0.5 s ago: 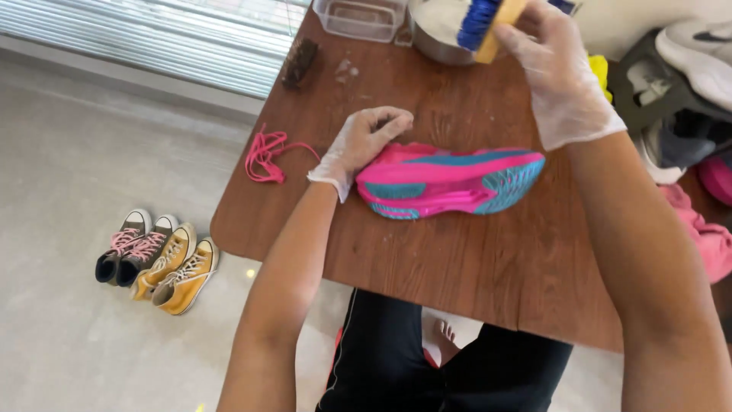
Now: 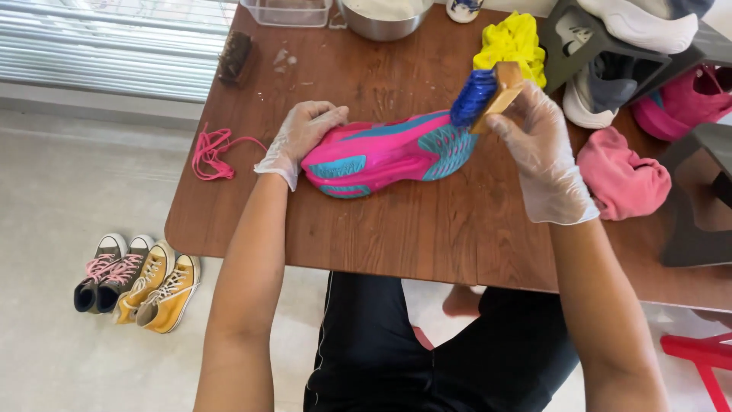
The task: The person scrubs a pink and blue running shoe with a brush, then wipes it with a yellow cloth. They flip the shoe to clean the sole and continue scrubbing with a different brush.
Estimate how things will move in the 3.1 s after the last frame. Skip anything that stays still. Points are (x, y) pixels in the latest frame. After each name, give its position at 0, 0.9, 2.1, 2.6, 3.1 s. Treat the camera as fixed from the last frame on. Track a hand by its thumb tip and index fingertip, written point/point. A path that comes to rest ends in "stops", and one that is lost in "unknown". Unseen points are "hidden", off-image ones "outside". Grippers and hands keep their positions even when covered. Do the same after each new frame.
pink and blue running shoe: (389, 154) (385, 156) (407, 134) (410, 138) (413, 139)
wooden brush with blue bristles: (486, 97) (470, 116) (492, 94) (495, 102) (470, 116)
left hand: (348, 112)/(345, 130) (338, 111)/(330, 129) (415, 151)/(417, 105) (415, 152)/(421, 105) (409, 148)/(424, 98)
right hand: (485, 117)/(489, 85) (483, 124)/(492, 94) (465, 124)/(522, 80) (472, 125)/(519, 93) (453, 139)/(494, 105)

